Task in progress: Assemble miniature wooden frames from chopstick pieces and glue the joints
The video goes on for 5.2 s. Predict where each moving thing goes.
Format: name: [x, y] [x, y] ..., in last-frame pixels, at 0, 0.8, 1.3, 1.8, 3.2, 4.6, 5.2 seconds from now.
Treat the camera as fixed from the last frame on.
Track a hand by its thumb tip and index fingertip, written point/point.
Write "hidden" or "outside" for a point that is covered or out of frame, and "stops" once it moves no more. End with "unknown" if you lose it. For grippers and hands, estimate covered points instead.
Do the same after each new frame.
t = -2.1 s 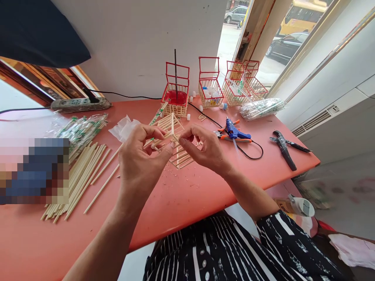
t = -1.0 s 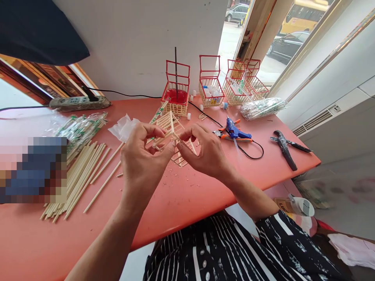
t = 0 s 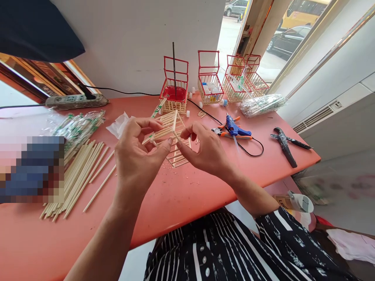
slatted wooden chopstick frame: [172, 137] [176, 141] [178, 140] stops
left hand: [171, 141]/[160, 131] [173, 133]/[180, 133] [175, 133]/[179, 136] [177, 134]/[180, 134] [175, 137]/[176, 127] stops

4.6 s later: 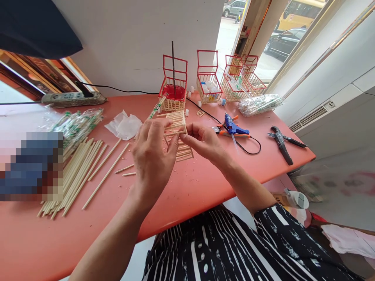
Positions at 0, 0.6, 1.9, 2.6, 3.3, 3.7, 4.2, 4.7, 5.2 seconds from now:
left hand: [176, 134]/[175, 124] [177, 133]/[175, 126] [175, 132]/[173, 126] [173, 132]/[173, 124] [172, 132]/[171, 122] [174, 131]/[171, 123] [174, 132]/[171, 122] [169, 131]/[171, 121] [158, 123]/[156, 119]
right hand: [172, 137]/[179, 135] [173, 136]/[179, 136] [174, 136]/[180, 137] [174, 135]/[180, 133] [175, 134]/[179, 130] [175, 135]/[182, 131] [175, 135]/[179, 130] [197, 109]/[188, 117] [189, 117]/[188, 120]

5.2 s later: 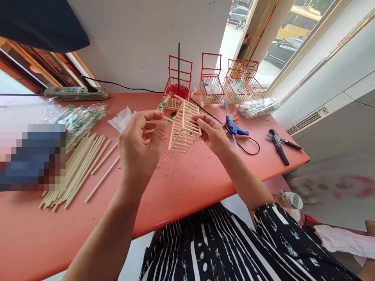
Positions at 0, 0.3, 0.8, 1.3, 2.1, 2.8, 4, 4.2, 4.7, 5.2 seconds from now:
slatted wooden chopstick frame: [185, 126] [181, 115] [167, 127] [176, 136] [172, 146] [179, 136] [177, 141] [174, 144] [172, 161] [169, 162]
left hand: [167, 120]/[165, 116] [152, 120]/[156, 122] [158, 135]/[156, 130] [163, 141]/[156, 129] [156, 135]/[152, 141] [50, 116]/[96, 131] [22, 98]/[53, 142] [108, 129]/[102, 131] [134, 131]/[129, 142] [131, 129]/[133, 142]
right hand: [194, 116]/[193, 119] [198, 117]/[201, 115] [190, 122]/[193, 125] [184, 130]/[183, 134] [179, 132]/[179, 141] [186, 125]/[188, 138] [184, 129]/[187, 140] [182, 131]/[184, 140] [180, 140]/[184, 154] [175, 145]/[186, 158]

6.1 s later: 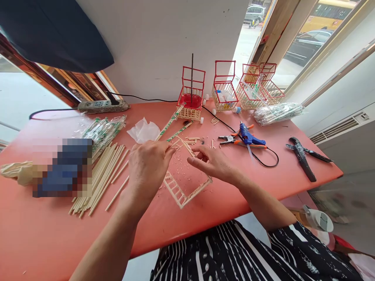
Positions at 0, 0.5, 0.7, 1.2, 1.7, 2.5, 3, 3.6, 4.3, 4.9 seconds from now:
slatted wooden chopstick frame: [183, 173] [183, 174] [182, 175] [181, 175] [182, 174] [183, 173] [182, 171] [184, 163] [202, 144] [221, 122]
left hand: [173, 148]/[173, 153] [176, 149]/[172, 152] [174, 146]/[174, 148] [175, 146]/[175, 153] [171, 149]/[169, 153] [172, 145]/[170, 150] [168, 151]/[168, 155] [159, 139]/[157, 131] [181, 161]/[178, 144] [189, 160]/[186, 138]
right hand: [185, 159]/[188, 155] [185, 159]/[187, 156] [184, 161]/[186, 156] [183, 162]/[188, 159] [184, 159]/[189, 160] [184, 159]/[191, 163] [185, 157]/[190, 161] [189, 150]/[194, 157] [208, 131]/[209, 144] [237, 111]/[219, 123]

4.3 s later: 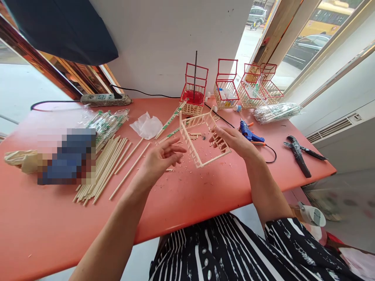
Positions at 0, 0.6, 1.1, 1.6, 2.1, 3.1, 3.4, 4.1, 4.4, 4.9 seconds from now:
slatted wooden chopstick frame: [204, 138] [223, 118] [221, 124] [211, 171] [203, 169] [193, 164] stops
short cut chopstick piece: [167, 170] [167, 170] [167, 170] [167, 170] [167, 170] [155, 165] [150, 145] [178, 150] [178, 161] [175, 169]
short tapered chopstick piece: [149, 166] [149, 166] [149, 166] [149, 166] [149, 166] [147, 168] [133, 150] [146, 145] [160, 156] hidden
left hand: [183, 154]/[180, 139] [191, 153]/[189, 133] [180, 163]/[178, 180] [109, 162]/[88, 175] [150, 171]/[151, 166] [145, 171]/[142, 174] [143, 156]/[142, 155] [151, 152]/[154, 147] [158, 157]/[162, 156] [169, 157]/[173, 156]
right hand: [211, 126]/[210, 140] [239, 107]/[221, 119] [232, 111]/[221, 123] [210, 158]/[207, 161] [194, 158]/[202, 162] [183, 143]/[181, 140] [176, 139]/[175, 140] [170, 150]/[182, 156] [167, 163]/[182, 167] [170, 170]/[178, 175]

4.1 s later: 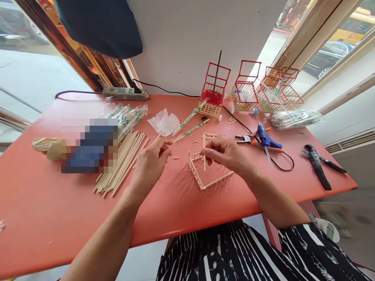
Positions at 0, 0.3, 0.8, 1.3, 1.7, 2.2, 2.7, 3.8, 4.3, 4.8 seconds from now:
short cut chopstick piece: [204, 152] [206, 161] [197, 169] [196, 171] [193, 171] [193, 171] [196, 171] stops
short tapered chopstick piece: [171, 144] [181, 156] hidden hidden hidden hidden [174, 161] stops
left hand: [170, 150]/[173, 146] [175, 156]/[178, 155] [189, 157]/[192, 157] [190, 158]/[192, 158] [189, 159]/[193, 160] [190, 159]/[193, 158] [202, 191]/[199, 146] [210, 186]/[193, 146] [206, 185]/[193, 146] [207, 185]/[194, 147]
right hand: [197, 151]/[204, 158] [192, 164]/[203, 169] [190, 171]/[197, 176] [186, 173]/[197, 176] [188, 172]/[198, 176] [188, 173]/[197, 175] [185, 171]/[199, 172] stops

